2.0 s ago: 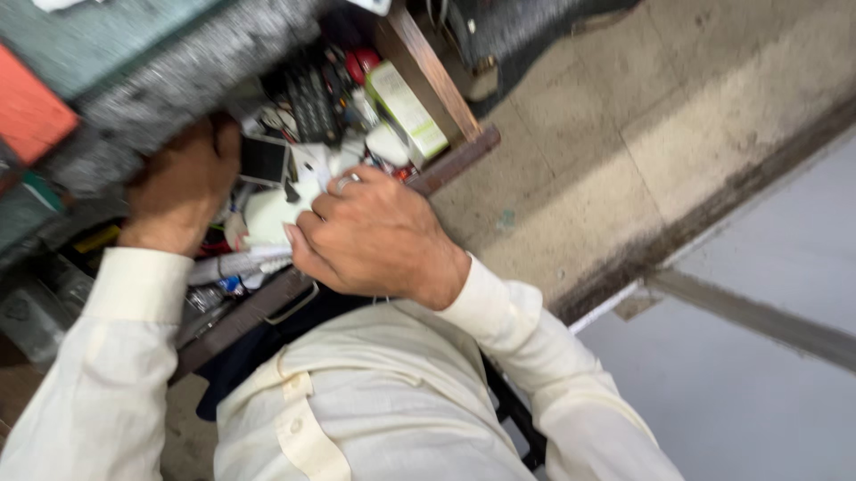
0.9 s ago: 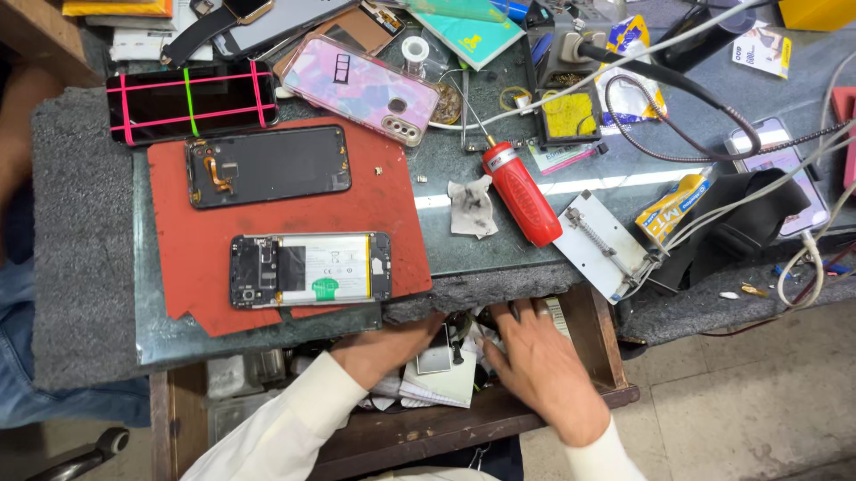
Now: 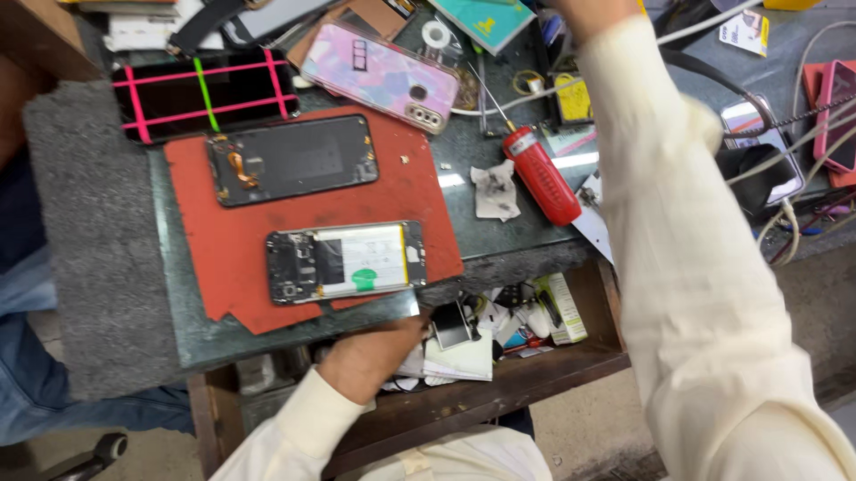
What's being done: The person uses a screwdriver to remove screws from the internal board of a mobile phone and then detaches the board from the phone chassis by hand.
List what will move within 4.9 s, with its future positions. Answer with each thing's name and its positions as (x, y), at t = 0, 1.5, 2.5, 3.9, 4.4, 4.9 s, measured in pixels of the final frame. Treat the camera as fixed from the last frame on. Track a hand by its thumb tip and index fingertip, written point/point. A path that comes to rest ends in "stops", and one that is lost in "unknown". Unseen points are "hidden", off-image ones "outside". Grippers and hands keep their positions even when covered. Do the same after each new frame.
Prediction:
opened phone chassis with white battery: (345, 262) (345, 262) (345, 282) (348, 255) (350, 257) (370, 251)
gray precision screwdriver with red cap: hidden (419, 184) (517, 191) (487, 207) (475, 211) (467, 212)
left hand: (426, 309)/(417, 300) (415, 336)/(423, 326) (393, 328)/(376, 218) (376, 299)/(353, 218) (361, 295)/(321, 215) (373, 298)/(338, 205)
right hand: (517, 22)/(511, 14) (419, 185)/(419, 143) (487, 203)/(558, 155) (473, 219)/(518, 169) (466, 221)/(504, 176) (456, 221)/(498, 177)

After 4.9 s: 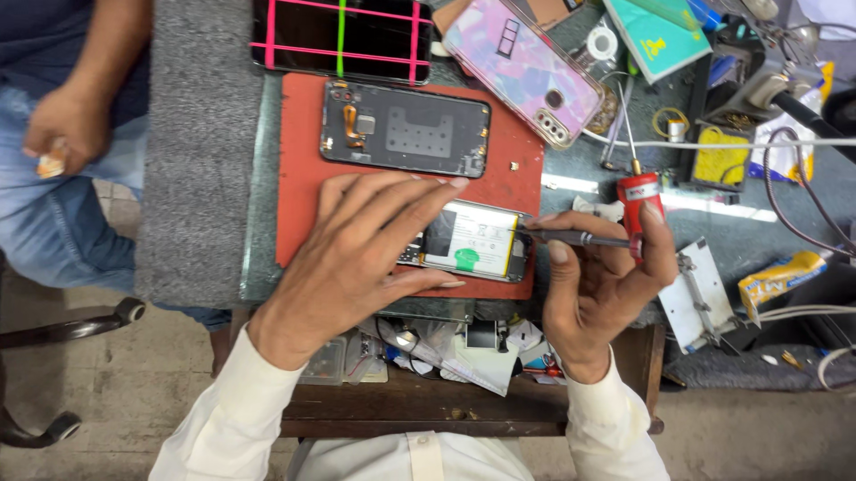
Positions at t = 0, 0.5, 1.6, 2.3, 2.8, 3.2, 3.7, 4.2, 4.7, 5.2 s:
opened phone chassis with white battery: (452, 237) (449, 239) (433, 243) (435, 248) (436, 245) (432, 239) (434, 240) stops
gray precision screwdriver with red cap: (580, 238) (477, 231) (435, 224) (439, 238) (444, 238) (449, 238) (454, 239) (449, 237) (440, 225) (453, 224)
left hand: (447, 291)/(452, 186) (430, 291)/(436, 188) (428, 283)/(419, 216) (425, 278)/(418, 216) (428, 275)/(419, 214) (433, 275)/(423, 209) stops
right hand: (558, 240)/(639, 218) (471, 238)/(496, 193) (438, 228)/(424, 201) (446, 240)/(414, 200) (452, 241)/(414, 204) (424, 240)/(412, 202) (435, 232)/(422, 194) (449, 228)/(426, 191) (440, 241)/(425, 199) (447, 234)/(454, 180)

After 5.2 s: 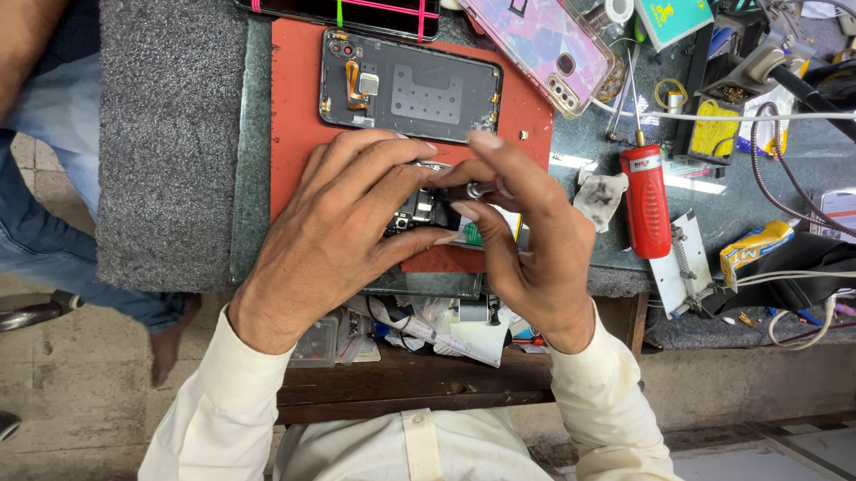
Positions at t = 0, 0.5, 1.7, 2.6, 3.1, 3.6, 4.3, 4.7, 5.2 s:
gray precision screwdriver with red cap: (476, 190) (483, 191) (495, 157) (464, 158) (464, 159) (474, 172) (469, 170) (472, 173) (496, 156)
left hand: (446, 243)/(432, 175) (440, 243)/(431, 178) (407, 175)/(400, 165) (402, 174)/(391, 167) (398, 174)/(388, 169) (403, 178)/(392, 170) (396, 165)/(383, 166) (405, 176)/(387, 170) (409, 183)/(396, 173)
right hand: (462, 202)/(487, 140) (475, 200)/(504, 147) (485, 166)/(532, 101) (460, 178)/(458, 126) (465, 171)/(460, 108) (463, 167)/(459, 120) (464, 170)/(469, 126) (449, 187)/(469, 131) (480, 164)/(522, 93)

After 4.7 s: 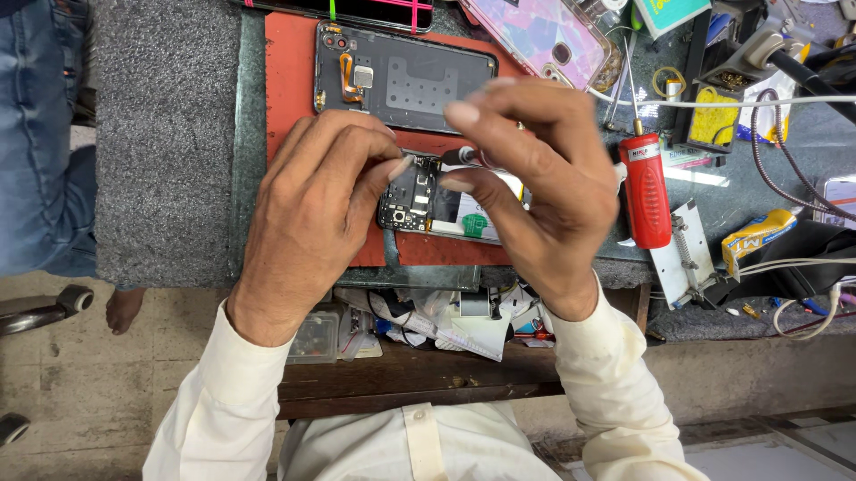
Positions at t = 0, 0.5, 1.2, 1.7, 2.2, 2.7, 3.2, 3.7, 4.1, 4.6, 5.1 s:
gray precision screwdriver with red cap: (467, 155) (491, 138) (482, 140) (473, 158) (482, 159) (450, 151) (428, 154) (405, 148) (423, 145) stops
left hand: (401, 163)/(383, 158) (405, 170)/(392, 160) (405, 171)/(395, 159) (408, 179)/(395, 165) (396, 166)/(391, 156) (375, 149)/(370, 141) (365, 142)/(361, 137) (360, 149)/(360, 140) (361, 145)/(363, 141) (365, 146)/(364, 142) (374, 151)/(367, 145)
right hand: (445, 171)/(463, 111) (475, 149)/(515, 72) (466, 148)/(503, 81) (456, 165)/(507, 89) (460, 166)/(514, 92) (438, 161)/(464, 87) (408, 167)/(422, 98) (414, 171)/(377, 118) (422, 164)/(395, 109) (424, 153)/(401, 97) (414, 171)/(396, 118)

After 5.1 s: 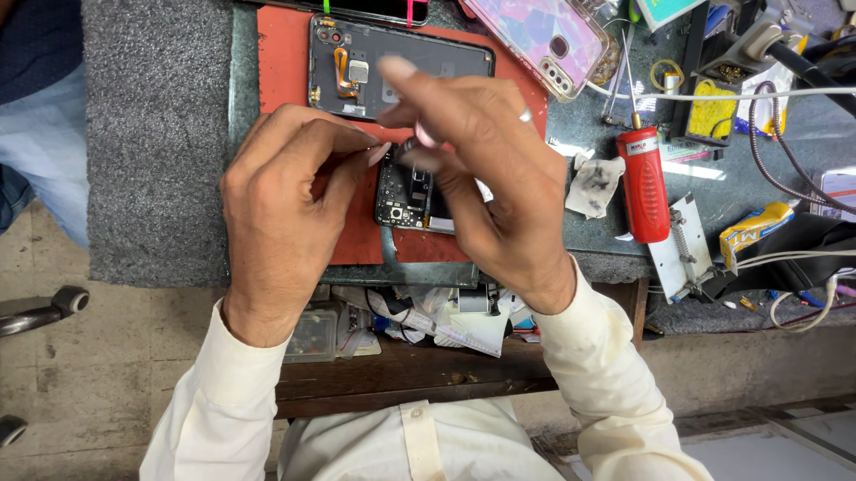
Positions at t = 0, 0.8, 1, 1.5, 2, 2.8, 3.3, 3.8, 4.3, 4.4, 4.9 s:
gray precision screwdriver with red cap: (420, 138) (409, 163) (427, 165) (424, 138) (457, 136) (451, 124) (435, 127) (417, 129) (425, 140) (426, 133) (423, 128)
right hand: (411, 169)/(393, 115) (417, 167)/(397, 113) (426, 164)/(408, 107) (432, 163)/(414, 89) (431, 150)/(487, 72) (424, 142)/(482, 64) (415, 142)/(441, 74) (408, 147)/(398, 81) (427, 139)/(397, 77) (428, 145)/(397, 78) (427, 133)/(401, 61)

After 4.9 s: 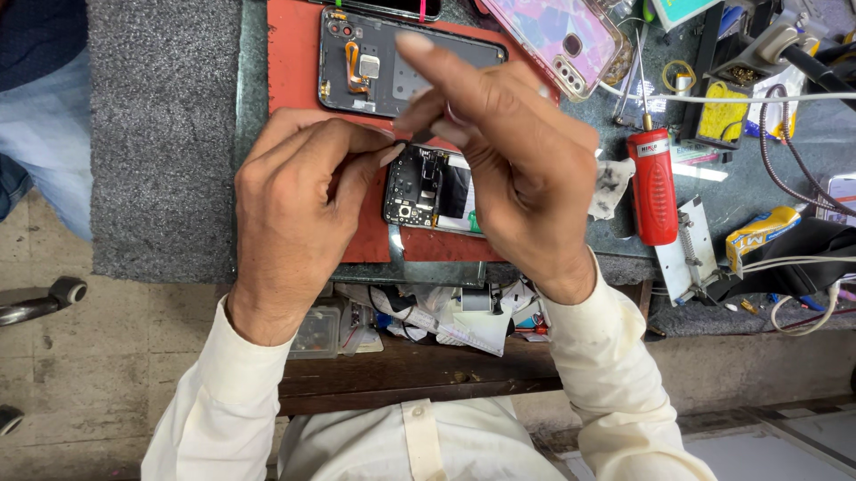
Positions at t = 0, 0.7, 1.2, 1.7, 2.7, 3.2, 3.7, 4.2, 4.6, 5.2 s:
opened phone chassis with white battery: (455, 191) (453, 197) (454, 197) (457, 195) (456, 196) (447, 200) (453, 193) (451, 194) (442, 199) (439, 207)
gray precision screwdriver with red cap: (439, 124) (430, 131) (447, 135) (444, 125) (472, 123) (443, 138) (445, 172) (427, 183) (423, 190) hidden
left hand: (384, 148)/(380, 141) (369, 147)/(378, 140) (382, 150)/(380, 141) (379, 146)/(382, 141) (393, 153)/(380, 148) (392, 156)/(382, 143) (369, 153)/(377, 135) (380, 155)/(378, 142) (361, 153)/(371, 138) (373, 153)/(375, 144)
right hand: (441, 130)/(419, 55) (430, 134)/(413, 68) (432, 137)/(424, 63) (439, 136)/(431, 70) (446, 136)/(519, 56) (417, 151)/(466, 75) (426, 183)/(454, 104) (401, 199)/(420, 135) (398, 229)/(401, 175) (426, 196)/(400, 156)

